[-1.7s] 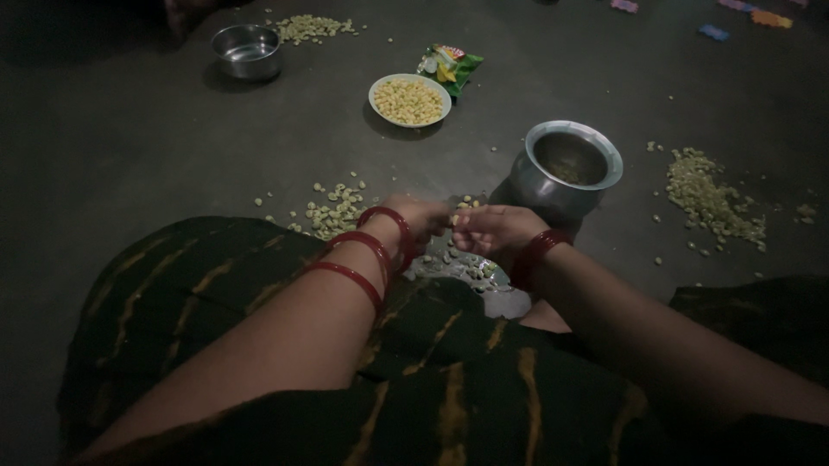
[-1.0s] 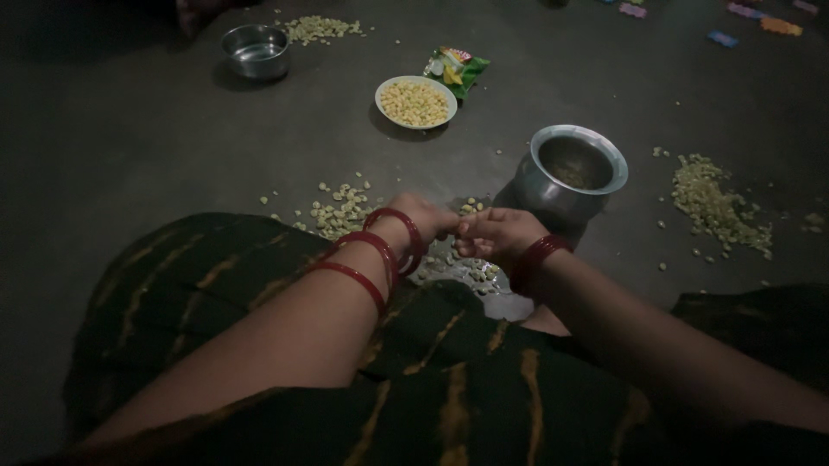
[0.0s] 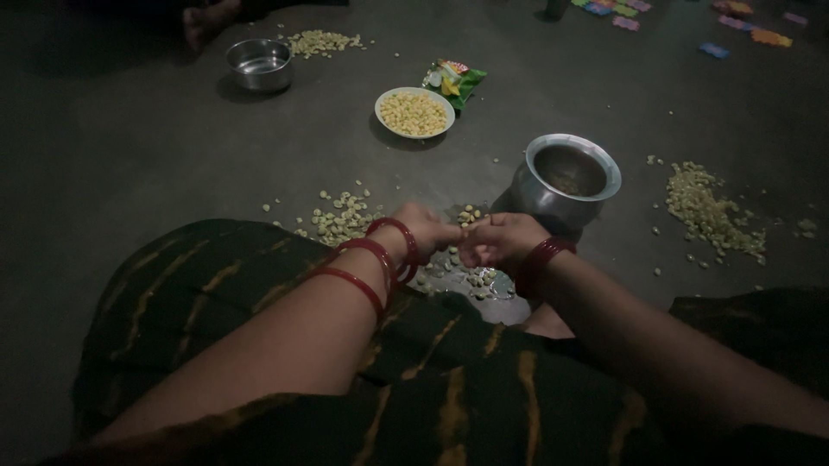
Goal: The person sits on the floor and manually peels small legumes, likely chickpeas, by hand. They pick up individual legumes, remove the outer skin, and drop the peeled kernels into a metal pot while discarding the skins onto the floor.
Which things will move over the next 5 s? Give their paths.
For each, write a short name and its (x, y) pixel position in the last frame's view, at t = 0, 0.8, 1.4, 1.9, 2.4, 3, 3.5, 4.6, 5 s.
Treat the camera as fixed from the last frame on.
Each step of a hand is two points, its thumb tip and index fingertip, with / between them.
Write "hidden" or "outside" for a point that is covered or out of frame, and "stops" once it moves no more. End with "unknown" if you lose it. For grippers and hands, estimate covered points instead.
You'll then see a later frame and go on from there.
left hand: (462, 235)/(446, 242) (462, 235)/(442, 241) (446, 227)/(429, 230) (460, 226)/(448, 240) (452, 228)/(450, 236) (454, 237)/(447, 267) (453, 227)/(453, 260) (410, 216)/(424, 204) (423, 208)/(431, 222)
right hand: (467, 234)/(464, 236) (464, 234)/(458, 237) (467, 240)/(469, 245) (458, 241)/(454, 238) (471, 228)/(465, 223) (449, 247)/(438, 253) (443, 247)/(438, 261) (484, 259)/(470, 248) (486, 274)/(489, 271)

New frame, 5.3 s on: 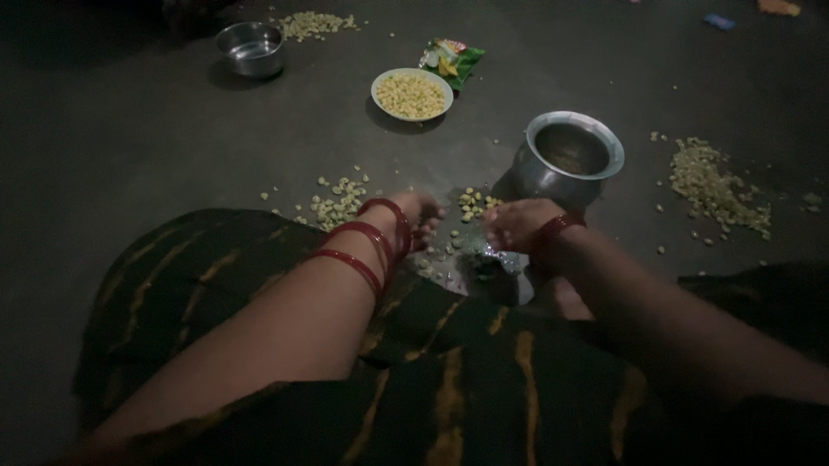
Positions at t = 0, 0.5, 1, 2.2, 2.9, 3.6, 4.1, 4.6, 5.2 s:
left hand: (432, 205)/(437, 216) (462, 210)/(448, 208) (459, 203)/(445, 210) (452, 215)/(440, 220) (458, 218)/(448, 224) (415, 167)/(414, 185) (417, 159)/(411, 180) (419, 163)/(413, 184) (406, 157)/(400, 180)
right hand: (484, 219)/(483, 227) (476, 206)/(463, 199) (473, 202)/(465, 201) (462, 214)/(455, 221) (463, 231)/(462, 229) (504, 258)/(504, 243) (485, 248)/(483, 234) (474, 216)/(464, 209) (447, 244)/(441, 239)

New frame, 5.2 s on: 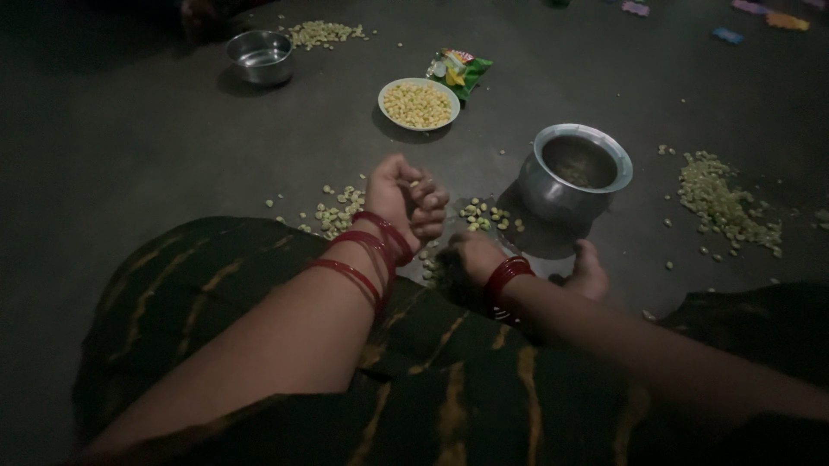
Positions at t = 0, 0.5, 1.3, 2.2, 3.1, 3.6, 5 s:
small yellow legume: hidden hidden hidden hidden (554, 176) (484, 232) (489, 241)
left hand: (414, 168)/(407, 191) (432, 184)/(429, 202) (367, 107)/(391, 117) (406, 13)/(413, 28) (550, 175)/(526, 163) (479, 224)/(481, 234) (482, 242)/(468, 244)
right hand: (454, 254)/(448, 249) (457, 277)/(460, 259) (455, 251)/(458, 243) (461, 236)/(464, 227) (578, 177)/(560, 171) (501, 236)/(496, 236) (492, 237)/(489, 247)

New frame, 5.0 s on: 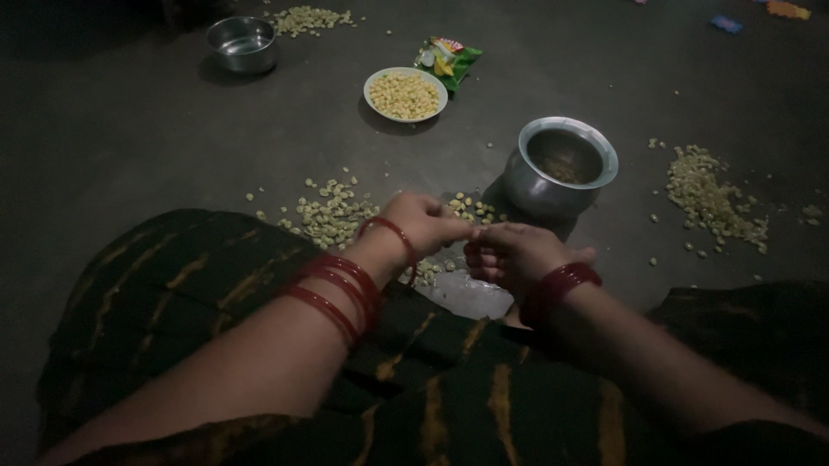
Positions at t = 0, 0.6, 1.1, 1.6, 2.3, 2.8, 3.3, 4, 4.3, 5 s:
small yellow legume: hidden hidden hidden hidden hidden (455, 236) (472, 227) (475, 233) (471, 232) hidden
left hand: (469, 231)/(455, 233) (470, 231)/(456, 230) (434, 207)/(438, 224) (458, 222)/(469, 271) (444, 211)/(456, 243) (440, 182)/(469, 237) (470, 227)/(479, 222) (469, 233)/(473, 230) (464, 228)/(466, 227) (406, 90)/(401, 110)
right hand: (478, 226)/(475, 236) (478, 227)/(465, 239) (473, 230)/(463, 240) (465, 250)/(465, 245) (465, 253)/(455, 246) (462, 246)/(460, 236) (471, 233)/(470, 238) (473, 237)/(472, 246) (475, 237)/(474, 242) (464, 267)/(463, 254)

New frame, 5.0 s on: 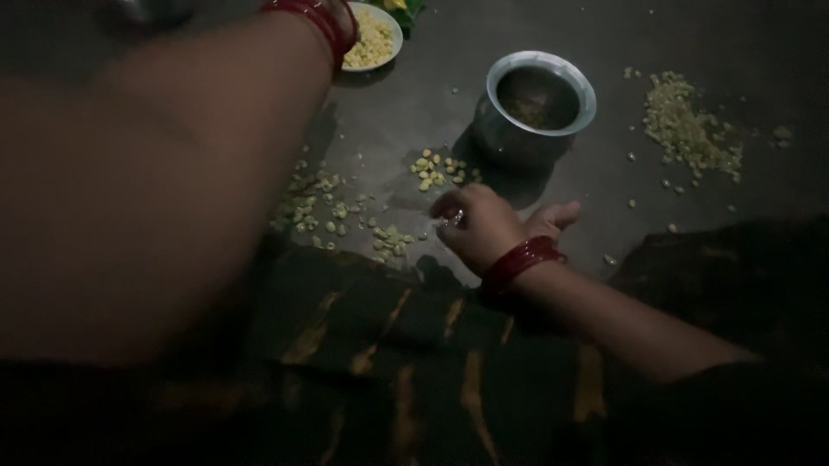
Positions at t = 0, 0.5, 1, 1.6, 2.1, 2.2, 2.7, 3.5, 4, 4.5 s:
left hand: (358, 8)/(355, 37) (413, 162)/(371, 59) (469, 247)/(458, 196) (444, 183)/(439, 177) (457, 164)/(459, 177) (453, 161)/(456, 180) (467, 178)/(445, 200) (453, 183)/(440, 200) (442, 183)/(433, 193) (443, 179)/(426, 191)
right hand: (440, 230)/(439, 214) (450, 205)/(454, 167) (443, 160)/(432, 164) (462, 158)/(459, 166) (472, 168)/(463, 163) (473, 169)/(463, 167) (465, 189)/(457, 189) (451, 196)/(462, 194) (449, 193)/(461, 197) (444, 181)/(447, 185)

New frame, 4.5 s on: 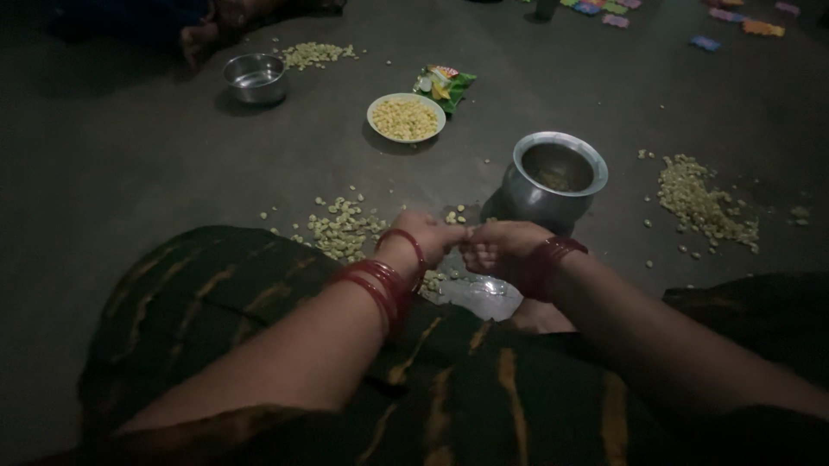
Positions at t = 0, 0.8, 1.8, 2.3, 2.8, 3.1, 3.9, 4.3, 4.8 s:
small yellow legume: hidden hidden hidden hidden hidden hidden hidden (465, 241) (470, 209)
left hand: (467, 231)/(454, 242) (462, 232)/(451, 241) (457, 257)/(455, 258) (466, 231)/(464, 239) (456, 231)/(458, 242) (426, 219)/(424, 226) (444, 233)/(448, 244) (459, 242)/(458, 256) (458, 217)/(460, 220)
right hand: (469, 232)/(470, 234) (460, 231)/(465, 239) (469, 253)/(467, 243) (472, 240)/(472, 239) (461, 247)/(464, 245) (454, 273)/(449, 263) (484, 262)/(477, 251) (469, 232)/(467, 228) (485, 206)/(480, 197)

